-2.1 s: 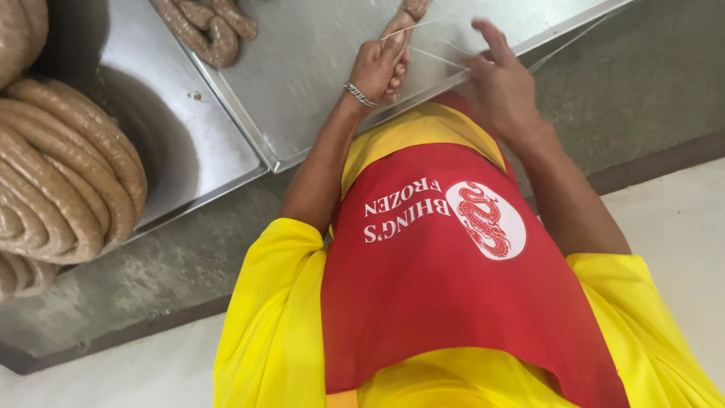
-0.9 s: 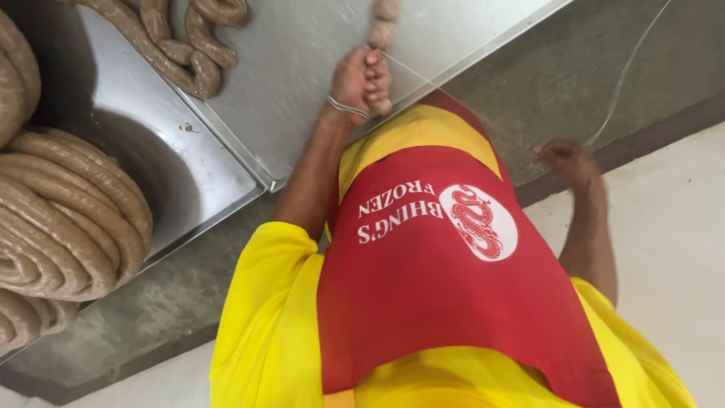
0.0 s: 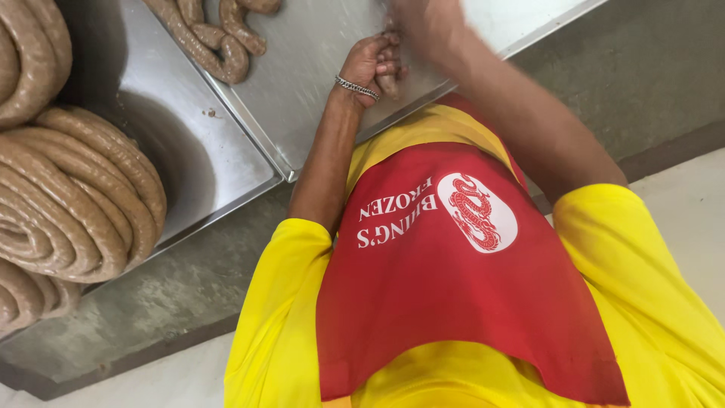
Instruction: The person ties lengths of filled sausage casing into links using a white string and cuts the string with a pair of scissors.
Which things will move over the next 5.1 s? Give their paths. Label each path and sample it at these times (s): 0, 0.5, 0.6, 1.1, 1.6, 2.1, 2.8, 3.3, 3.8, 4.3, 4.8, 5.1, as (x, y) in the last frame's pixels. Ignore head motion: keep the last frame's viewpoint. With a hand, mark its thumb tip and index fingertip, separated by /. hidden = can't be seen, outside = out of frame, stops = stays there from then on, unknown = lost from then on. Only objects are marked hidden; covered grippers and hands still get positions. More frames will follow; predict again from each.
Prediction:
short sausage tied into links: (389, 68) (382, 23) (384, 17) (394, 16) outside (383, 11) outside (384, 19) (377, 15) (388, 11) (377, 42) (379, 41)
white string: (542, 61) (664, 31) (468, 88) (521, 94) (561, 76) (625, 48) (522, 52) (523, 37) (524, 22) (525, 6) stops
left hand: (391, 36)/(394, 41) (381, 23)/(388, 32) (379, 21)/(386, 32) (381, 31)/(393, 46) (379, 26)/(388, 39) (379, 24)/(383, 39) (383, 45)/(402, 57) (359, 36)/(391, 36) (369, 35)/(384, 41) (377, 43)/(389, 46) (357, 56)/(362, 73) (354, 75)/(356, 88)
right hand: (405, 31)/outside (600, 96)/(594, 92) (558, 148)/(557, 140) (630, 109)/(621, 109) (402, 42)/(383, 9) (581, 102)/(576, 102) outside outside outside (382, 65)/(361, 36) (393, 38)/(388, 36) (395, 36)/(389, 34)

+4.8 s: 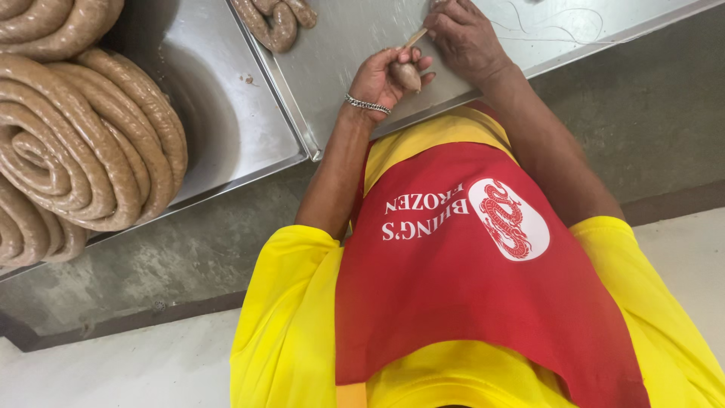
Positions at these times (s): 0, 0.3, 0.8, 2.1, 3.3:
short sausage tied into links: (421, 34) (428, 33) outside outside outside
left hand: (399, 45)/(401, 62) (393, 63)/(393, 76) (387, 94)/(389, 103) unknown
right hand: (437, 34)/(434, 30) (440, 32)/(436, 28) (446, 36)/(443, 26) (468, 45)/(454, 5) outside

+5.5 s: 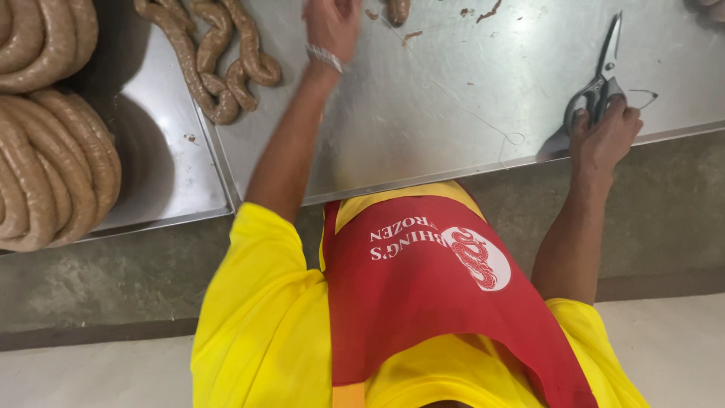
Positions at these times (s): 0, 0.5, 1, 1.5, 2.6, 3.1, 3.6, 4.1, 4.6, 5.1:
long filled sausage casing: (213, 62) (213, 62) (213, 62) (213, 62) (259, 36) (224, 56) (368, 88) (321, 127) (273, 139) (258, 140)
white string: (487, 122) (413, 116) (440, 105) (434, 110) outside (462, 92) (516, 177) (517, 159) (463, 124) (359, 108)
black-handled scissors: (600, 82) (619, 103) stops
right hand: (581, 110)/(607, 96) (414, 136)/(407, 132) (439, 126)/(418, 100) (439, 114)/(441, 116) (377, 2)/outside (485, 108)/(506, 74) (561, 185)/(587, 167) (547, 161)/(582, 140) (443, 145)/(462, 100) (368, 121)/(350, 100)

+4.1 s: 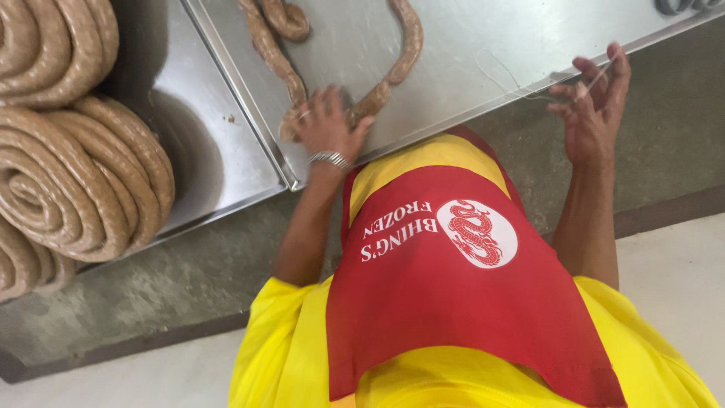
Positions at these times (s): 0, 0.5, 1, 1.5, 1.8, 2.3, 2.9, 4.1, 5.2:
long filled sausage casing: (306, 108) (263, 131) (250, 135) (244, 133) (245, 134) (239, 136) stops
white string: (538, 91) (456, 69) (336, 80) (454, 67) (375, 105) (381, 97) (398, 99) (383, 76) (443, 88)
left hand: (367, 127)/(336, 93) (337, 159)/(306, 138) (345, 100)/(336, 80) (348, 112)/(343, 80) (354, 120)/(368, 92) (382, 115)/(381, 101) (395, 112)/(392, 94) (364, 85)/(375, 80) (366, 96)/(375, 94)
right hand: (570, 88)/(612, 52) (442, 98)/(452, 40) (357, 88)/(331, 70) (382, 95)/(378, 84) (377, 106)/(382, 102) (380, 104)/(383, 101) (408, 103)/(410, 101) (350, 19)/(344, 24) (559, 83)/(550, 89)

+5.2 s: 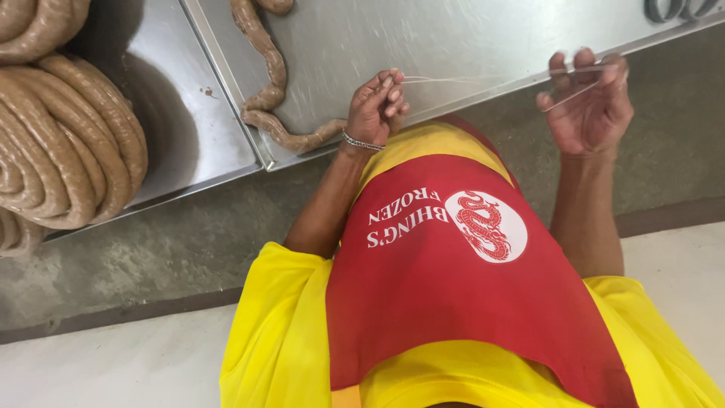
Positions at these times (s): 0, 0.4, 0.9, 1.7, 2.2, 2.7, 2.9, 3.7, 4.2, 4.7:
long filled sausage casing: (258, 111) (253, 105) (250, 112) (268, 103) (269, 118) (274, 115) (271, 113) (273, 118) (273, 121) (265, 123)
white string: (476, 79) (473, 108) (449, 96) (449, 90) (459, 95) (445, 76) (452, 88) (420, 97) (453, 105) (499, 116)
left hand: (391, 82)/(401, 81) (380, 74)/(387, 77) (424, 89)/(427, 75) (412, 83)/(422, 79) (429, 81)/(438, 78) (436, 89)/(438, 60) (429, 89)/(437, 76) (438, 90)/(440, 65) (431, 100)/(438, 87) (410, 78)/(419, 82)
right hand: (602, 84)/(591, 89) (584, 143)/(587, 142) (454, 125)/(456, 122) (480, 105)/(485, 104) (458, 137)/(466, 134) (446, 79)/(448, 81) (468, 90)/(470, 92) (439, 107)/(431, 90) (467, 84)/(466, 89) (587, 123)/(591, 130)

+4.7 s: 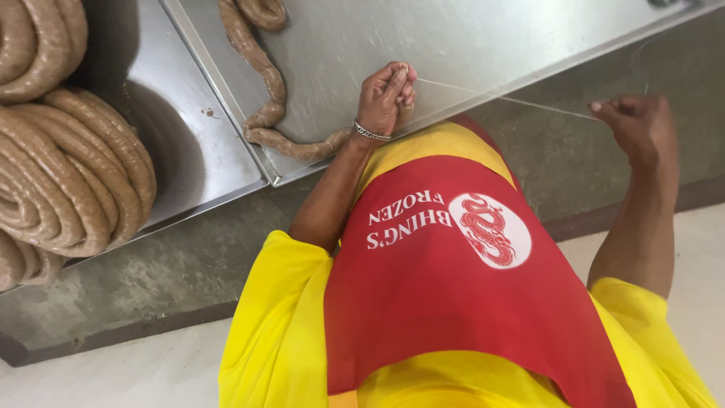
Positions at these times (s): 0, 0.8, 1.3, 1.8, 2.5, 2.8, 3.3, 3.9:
long filled sausage casing: (261, 125) (262, 122) (379, 94) (365, 45) (386, 38) (394, 38) (417, 18) outside
white string: (504, 99) (436, 67) hidden hidden hidden hidden hidden hidden
left hand: (405, 66)/(414, 71) (355, 127)/(345, 124) (378, 125)/(360, 87) (357, 55)/(317, 20) (378, 44)/(338, 2) (382, 43)/outside (346, 35)/outside outside
right hand: (599, 99)/(604, 106) (375, 139)/(357, 108) (536, 21)/(537, 1) unknown

